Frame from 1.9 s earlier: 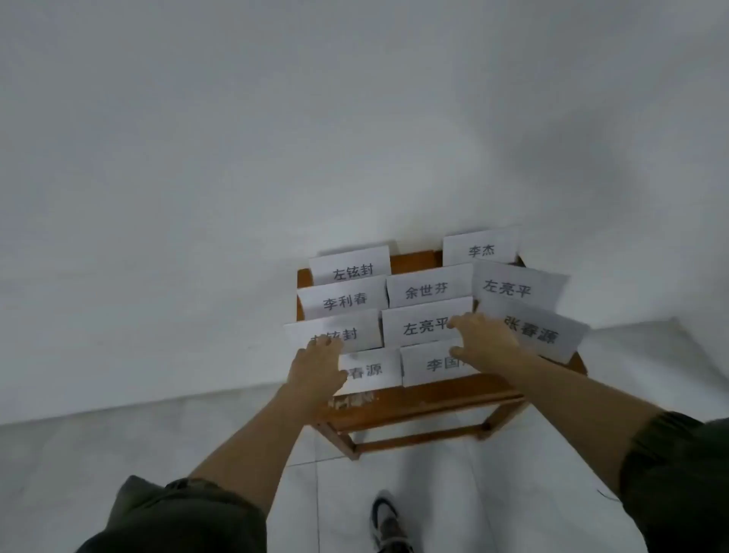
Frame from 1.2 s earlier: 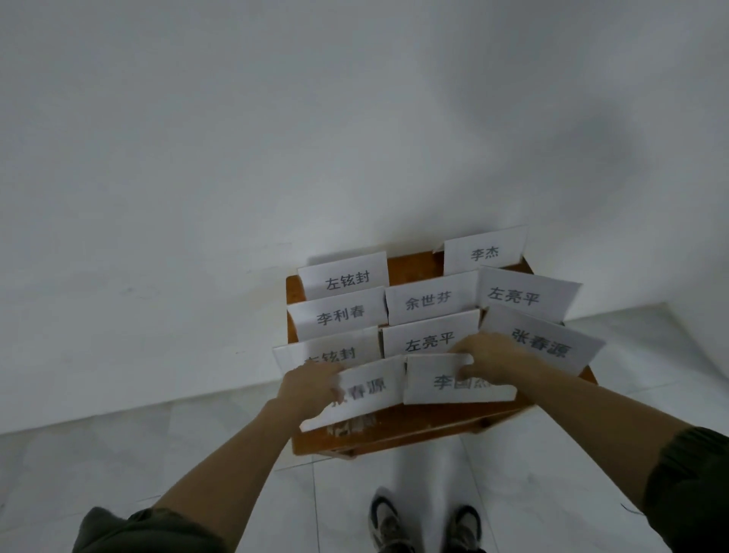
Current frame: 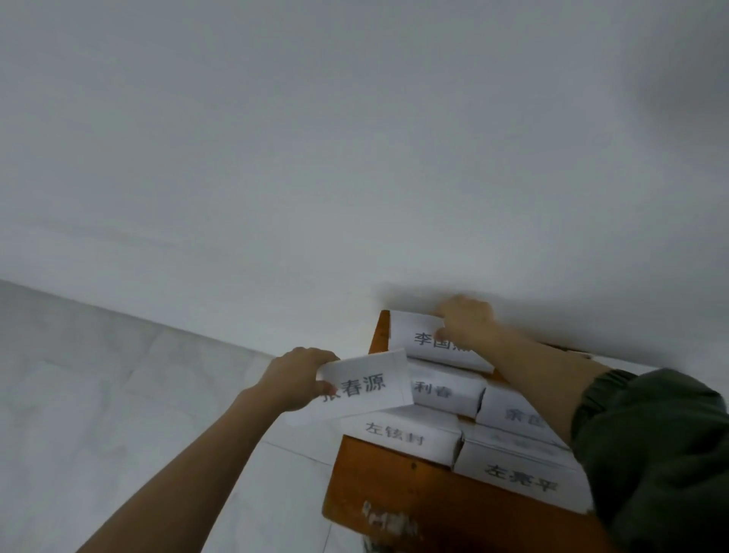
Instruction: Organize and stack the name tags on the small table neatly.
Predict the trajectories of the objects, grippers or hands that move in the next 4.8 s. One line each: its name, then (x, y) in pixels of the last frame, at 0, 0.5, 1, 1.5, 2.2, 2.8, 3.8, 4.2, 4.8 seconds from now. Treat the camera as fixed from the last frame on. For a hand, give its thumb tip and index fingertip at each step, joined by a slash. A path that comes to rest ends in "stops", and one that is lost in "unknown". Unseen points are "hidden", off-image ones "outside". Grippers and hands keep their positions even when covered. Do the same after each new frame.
name tag 李国杰: (440, 341) (454, 346) hidden hidden hidden hidden hidden hidden hidden
name tag 张春源: (351, 387) (377, 338) (451, 337) (456, 337) (443, 330) (443, 330) hidden hidden hidden
name tag 左亮平: (522, 473) (522, 473) (522, 473) (522, 473) (517, 466) (475, 339) (438, 335) (442, 348) hidden
name tag 左铉封: (399, 434) (399, 434) (399, 434) (399, 434) (399, 434) (409, 430) (399, 426) (431, 314) (447, 331)
left hand: (338, 387)/(341, 367) (359, 332)/(369, 315) (433, 330)/(438, 317) (445, 329)/(451, 301) (384, 423)/(394, 392) (385, 419)/(392, 401) (378, 410)/(386, 392) (407, 306)/(416, 280) (433, 322)/(440, 302)
right hand: (437, 333)/(441, 323) (465, 330)/(469, 303) (532, 383)/(536, 370) (537, 384)/(536, 377) (517, 454)/(510, 432) (473, 322)/(468, 300) (448, 318)/(452, 292) (511, 342)/(510, 323) (533, 398)/(542, 391)

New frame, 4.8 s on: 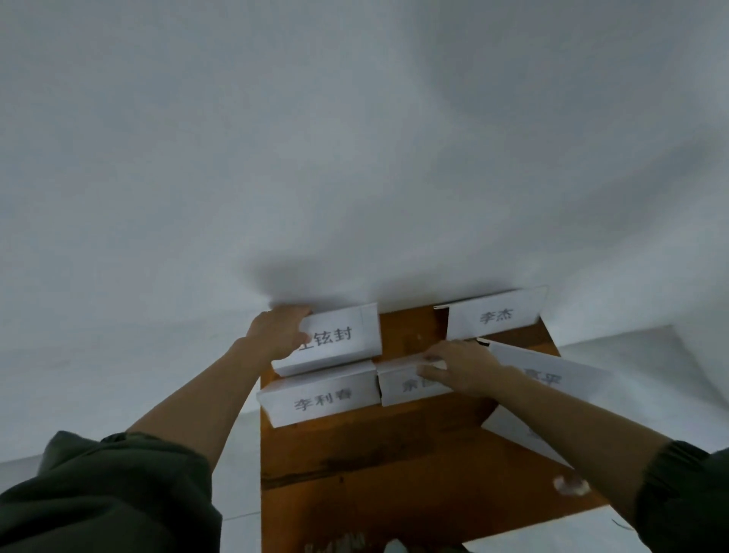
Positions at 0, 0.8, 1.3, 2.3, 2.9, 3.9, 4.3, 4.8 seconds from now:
name tag 余世芬: (419, 381) (408, 377) (302, 335) hidden hidden hidden hidden hidden
name tag 李利春: (322, 397) (309, 417) (323, 429) (296, 351) (325, 329) stops
name tag 张春源: (524, 436) (524, 436) (524, 436) (524, 436) (524, 436) (524, 436) (524, 436) (554, 434)
left hand: (310, 335)/(311, 311) (279, 411)/(285, 401) (285, 434)/(296, 410) (255, 353)/(260, 320) (302, 325)/(307, 305) (383, 321)/(383, 304) (524, 423)/(520, 382) (511, 415)/(511, 391)
right hand: (416, 368)/(424, 354) (405, 362)/(397, 341) (305, 319)/(300, 297) (400, 321)/(404, 317) (410, 418)/(421, 392) (494, 363)/(493, 354) (566, 380)/(563, 345) (569, 375)/(555, 349)

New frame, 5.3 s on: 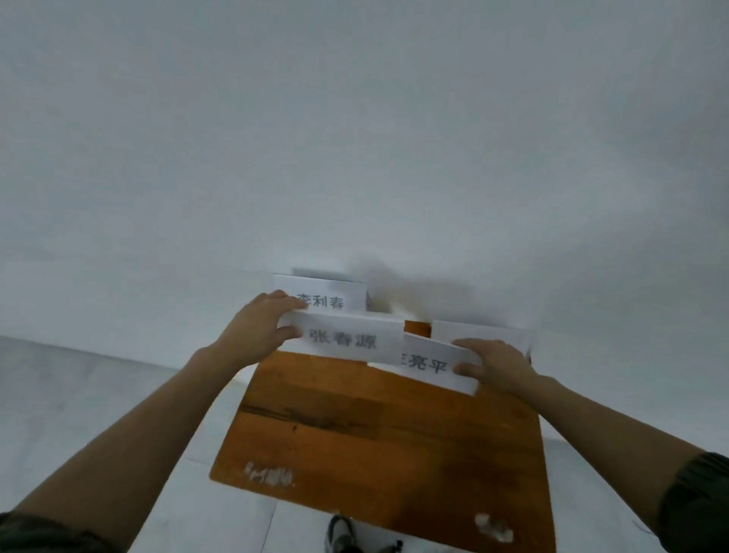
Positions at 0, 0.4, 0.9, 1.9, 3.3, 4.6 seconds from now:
name tag 张春源: (343, 339) (311, 285) (328, 298) hidden hidden hidden
name tag 左亮平: (425, 363) (404, 354) (398, 354) (314, 292) stops
name tag 李杰: (484, 335) (484, 335) (484, 335) (484, 335) (472, 344) (390, 293)
left hand: (299, 329)/(303, 306) (269, 276)/(273, 259) (293, 288)/(297, 277) (273, 310)/(278, 284) (420, 370)/(411, 346) (338, 343)/(344, 339)
right hand: (453, 367)/(452, 344) (431, 359)/(435, 337) (428, 363)/(431, 339) (337, 291)/(346, 274) (498, 347)/(501, 320) (414, 289)/(416, 273)

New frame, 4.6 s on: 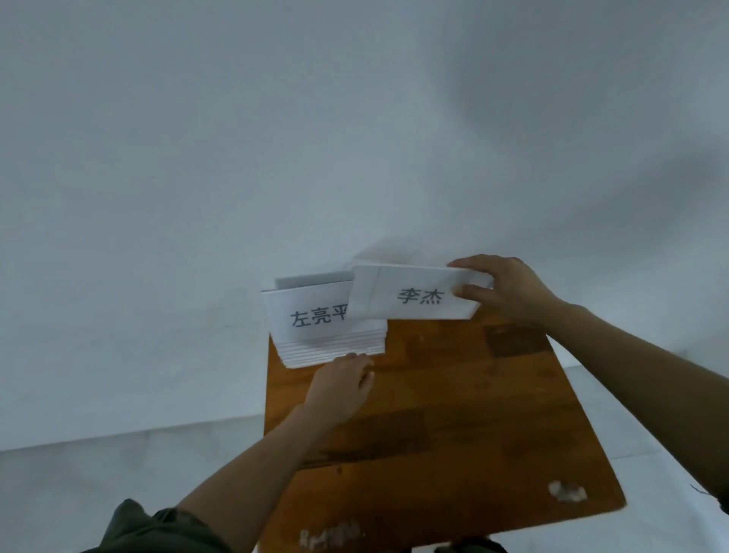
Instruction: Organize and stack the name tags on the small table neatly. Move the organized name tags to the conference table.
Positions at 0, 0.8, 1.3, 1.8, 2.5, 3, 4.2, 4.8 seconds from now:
name tag 李杰: (418, 294) (323, 306) (334, 312) (336, 321) (274, 486) outside hidden hidden
stack of folded white name tags: (327, 339) (327, 339) (329, 329) (332, 335) (288, 510) outside hidden hidden
left hand: (373, 366)/(373, 357) (276, 331)/(268, 311) (267, 300)/(286, 316) (274, 302)/(298, 312) outside/(229, 549) unknown
right hand: (456, 286)/(448, 267) (343, 297)/(349, 273) (377, 297)/(372, 312) (380, 297)/(368, 314) (305, 407)/(303, 425) outside unknown

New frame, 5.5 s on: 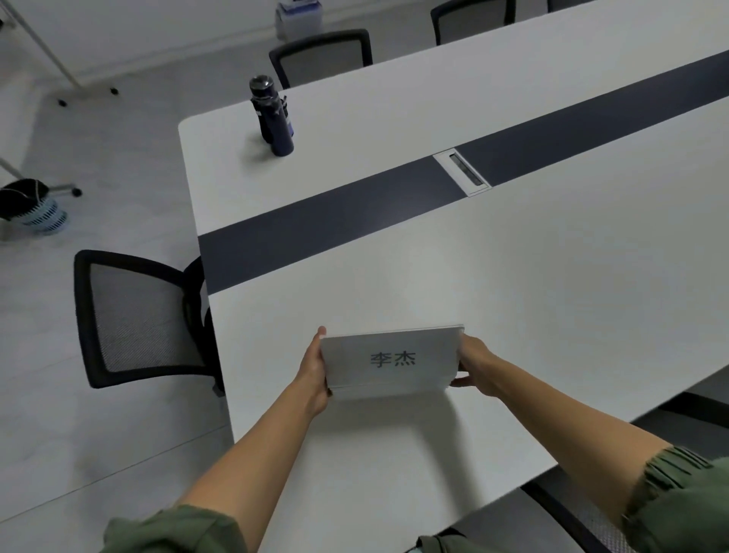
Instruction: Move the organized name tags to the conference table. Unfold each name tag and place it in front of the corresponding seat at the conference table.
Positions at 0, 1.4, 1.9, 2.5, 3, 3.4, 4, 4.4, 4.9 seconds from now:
name tag 李杰: (393, 359) (191, 370) (170, 331) (197, 253) (217, 244) (291, 218) (318, 195) (330, 204) (337, 204)
left hand: (325, 331)/(348, 343) (39, 416)/(53, 417) (30, 342)/(46, 337) (119, 225)/(129, 228) (185, 202)/(200, 201) (254, 198)/(265, 186) (263, 208)/(272, 196) stops
right hand: (443, 339)/(431, 353) (145, 395)/(152, 368) (131, 340)/(142, 321) (176, 248)/(193, 237) (209, 236)/(234, 237) (286, 212)/(304, 220) (311, 187)/(349, 191) (332, 227)/(354, 227) (348, 226)/(364, 220)

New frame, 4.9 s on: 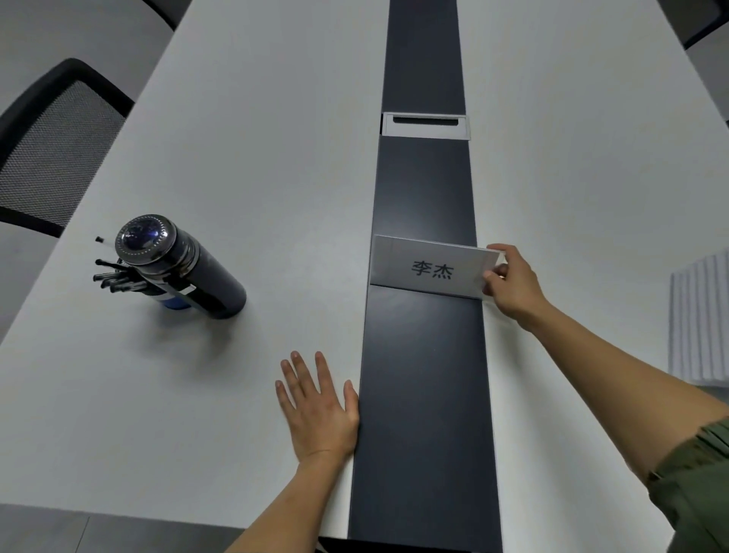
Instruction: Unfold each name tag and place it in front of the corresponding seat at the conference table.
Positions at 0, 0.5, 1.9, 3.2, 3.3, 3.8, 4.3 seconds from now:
name tag 左亮平: outside outside outside outside outside (706, 269) outside
left hand: (344, 385)/(314, 360) (344, 384)/(314, 360) outside outside outside outside outside
right hand: (487, 274)/(488, 251) (480, 269)/(479, 245) outside outside outside outside outside

